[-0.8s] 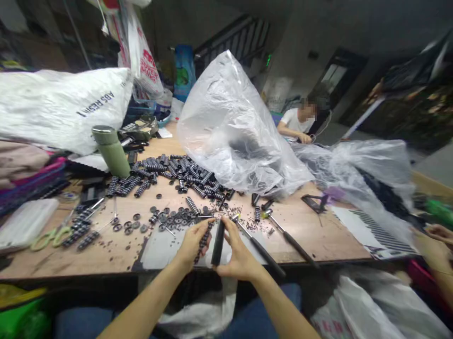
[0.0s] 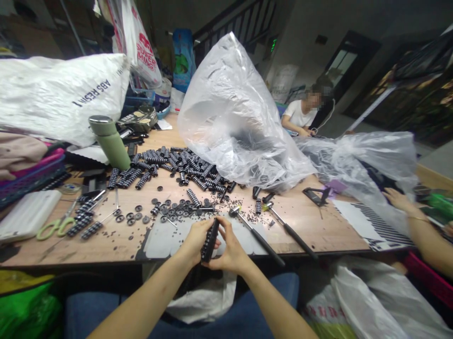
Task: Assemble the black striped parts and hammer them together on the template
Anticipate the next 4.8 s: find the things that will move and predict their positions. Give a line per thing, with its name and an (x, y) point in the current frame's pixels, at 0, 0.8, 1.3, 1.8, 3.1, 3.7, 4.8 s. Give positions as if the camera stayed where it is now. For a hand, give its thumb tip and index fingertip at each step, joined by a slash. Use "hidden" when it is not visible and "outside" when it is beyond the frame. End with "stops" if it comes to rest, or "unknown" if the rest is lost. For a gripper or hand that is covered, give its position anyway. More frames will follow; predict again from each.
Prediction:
small mallet with black handle: (258, 236) (256, 235) (243, 239) (243, 232) (252, 229) (255, 235) (255, 235)
black striped plastic part: (207, 241) (215, 232) (210, 230) (211, 248) hidden hidden hidden
plain black plastic cover: (212, 240) (216, 231) (211, 229) (212, 249) hidden hidden hidden
left hand: (215, 218)/(218, 225) (212, 237)/(221, 230) (224, 249)/(223, 229) (212, 237)/(214, 235) (200, 227)/(203, 212) (194, 230)/(195, 225) (206, 234)/(208, 231)
right hand: (207, 263)/(216, 218) (255, 232)/(257, 237) (243, 243)/(239, 251) (244, 230)/(245, 239) (237, 212)/(236, 209) (207, 223)/(202, 219) (209, 229)/(208, 224)

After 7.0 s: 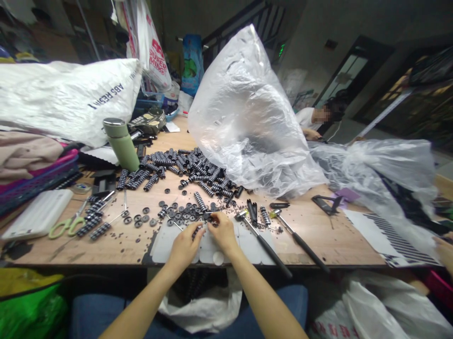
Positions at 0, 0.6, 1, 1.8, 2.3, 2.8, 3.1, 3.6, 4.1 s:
black striped plastic part: (199, 229) (204, 232) (202, 227) (203, 223) (203, 223) (205, 235) (208, 239) (211, 244) (218, 237)
plain black plastic cover: (250, 209) (250, 209) (250, 209) (250, 209) (247, 202) (218, 236) (213, 239) (215, 243) (220, 236)
left hand: (203, 230)/(204, 224) (211, 233)/(213, 224) (206, 227)/(207, 220) (208, 224)/(207, 211) (213, 219)/(211, 215) (212, 219)/(215, 214) (214, 220)/(217, 216) (218, 224)/(221, 227) (214, 244)/(225, 237)
right hand: (211, 223)/(208, 217) (215, 231)/(212, 226) (216, 204)/(213, 204) (209, 221)/(206, 216) (246, 212)/(244, 211) (214, 259)/(220, 210) (207, 264)/(214, 216) (209, 264)/(216, 219) (258, 237)/(261, 238)

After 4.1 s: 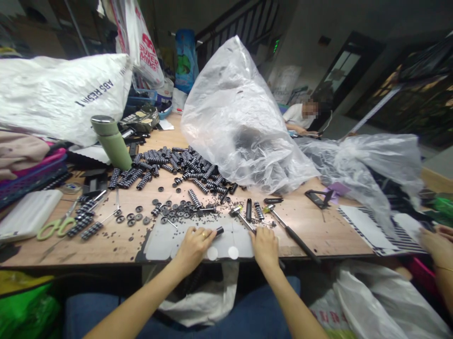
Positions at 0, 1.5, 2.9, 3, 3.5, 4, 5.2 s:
small mallet with black handle: (256, 234) (248, 233) (256, 242) (256, 242) (256, 242) (256, 242) (231, 247)
black striped plastic part: (194, 198) (194, 200) (191, 234) (199, 230) (197, 238) (201, 241) (204, 233)
plain black plastic cover: hidden hidden (219, 242) (217, 244) (206, 241) (206, 241) (205, 232)
left hand: (207, 240)/(218, 233) (193, 200)/(197, 201) (193, 237)/(194, 235) (201, 232)/(203, 227) (202, 215)/(207, 213) (208, 217)/(212, 226) (226, 246)/(220, 224)
right hand: (251, 232)/(254, 233) (239, 215)/(237, 215) (216, 264)/(225, 223) (214, 266)/(223, 224) (201, 267)/(212, 217) (202, 263)/(208, 218) (232, 244)/(230, 261)

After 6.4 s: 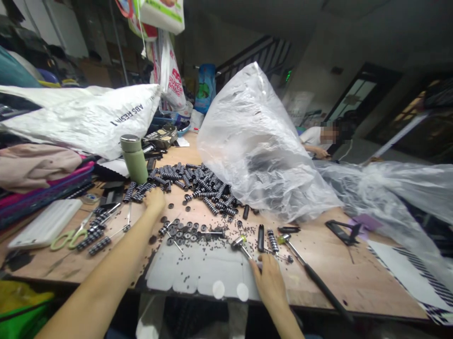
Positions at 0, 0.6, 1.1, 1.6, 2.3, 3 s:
small mallet with black handle: (256, 266) (267, 281) (267, 281) (267, 281) (267, 281) (266, 276)
black striped plastic part: hidden (195, 237) (214, 250) (207, 261) (212, 277) (220, 263)
plain black plastic cover: hidden (247, 214) (220, 267) (224, 274) (217, 276) (222, 263)
left hand: (159, 191)/(161, 191) (205, 240)/(203, 230) (227, 261)/(219, 262) (213, 241)/(219, 238) (220, 249)/(224, 249) (215, 271)/(225, 261)
right hand: (254, 258)/(257, 262) (244, 222)/(243, 223) (221, 291)/(223, 241) (219, 308)/(231, 247) (210, 309)/(225, 245) (264, 276)/(267, 280)

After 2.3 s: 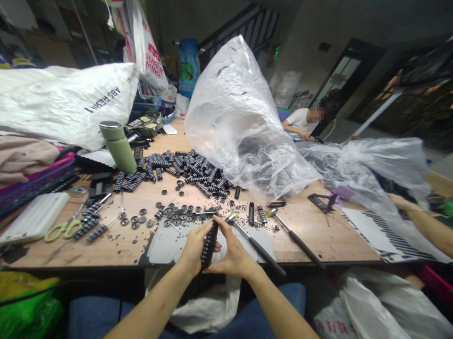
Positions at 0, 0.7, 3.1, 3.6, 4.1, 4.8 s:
small mallet with black handle: (256, 245) (255, 242) (242, 236) (247, 233) (254, 237) (254, 237)
black striped plastic part: (207, 246) (215, 237) hidden hidden hidden hidden
plain black plastic cover: (212, 245) (217, 236) hidden hidden hidden hidden
black striped plastic part: hidden hidden hidden (210, 214) (208, 236) (220, 223)
left hand: (214, 223)/(217, 223) (211, 243)/(220, 235) (140, 187)/(146, 186) (199, 218)/(208, 216) (197, 240)/(201, 231) (228, 223)/(227, 219)
right hand: (207, 270)/(217, 219) (254, 243)/(256, 246) unknown

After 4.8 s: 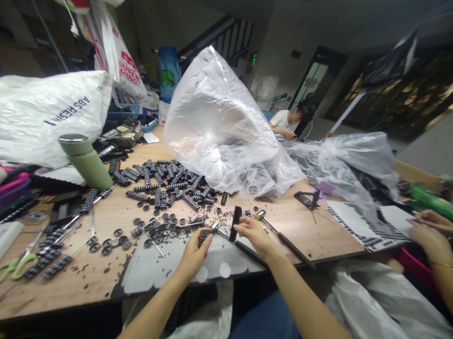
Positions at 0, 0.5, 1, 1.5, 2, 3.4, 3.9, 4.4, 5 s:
small mallet with black handle: (242, 248) (242, 248) (242, 248) (242, 248) (242, 248) (228, 277) (244, 254) stops
black striped plastic part: (204, 237) (192, 258) (194, 261) (195, 270) (207, 258) (199, 252) (206, 261) (196, 267) (192, 274)
plain black plastic cover: (235, 224) (209, 246) (201, 266) (200, 269) (209, 255) (199, 250) (207, 261) (198, 269) (194, 276)
plain black plastic cover: (239, 221) (239, 221) (239, 221) (239, 221) (239, 221) (239, 221) (239, 221) (240, 218) (186, 231)
left hand: (212, 237)/(212, 232) (200, 237)/(203, 236) (199, 238)/(204, 236) (203, 241)/(206, 248) (210, 260)/(211, 242) (221, 277)/(218, 243) (206, 257)/(212, 253) (196, 204)/(196, 204) (189, 224)/(180, 230)
right hand: (233, 226)/(233, 223) (204, 269)/(214, 223) (194, 300)/(205, 238) (191, 303)/(202, 242) (201, 277)/(210, 239) (224, 283)/(221, 283) (241, 256)/(245, 262) (242, 225)/(242, 225) (198, 284)/(198, 262)

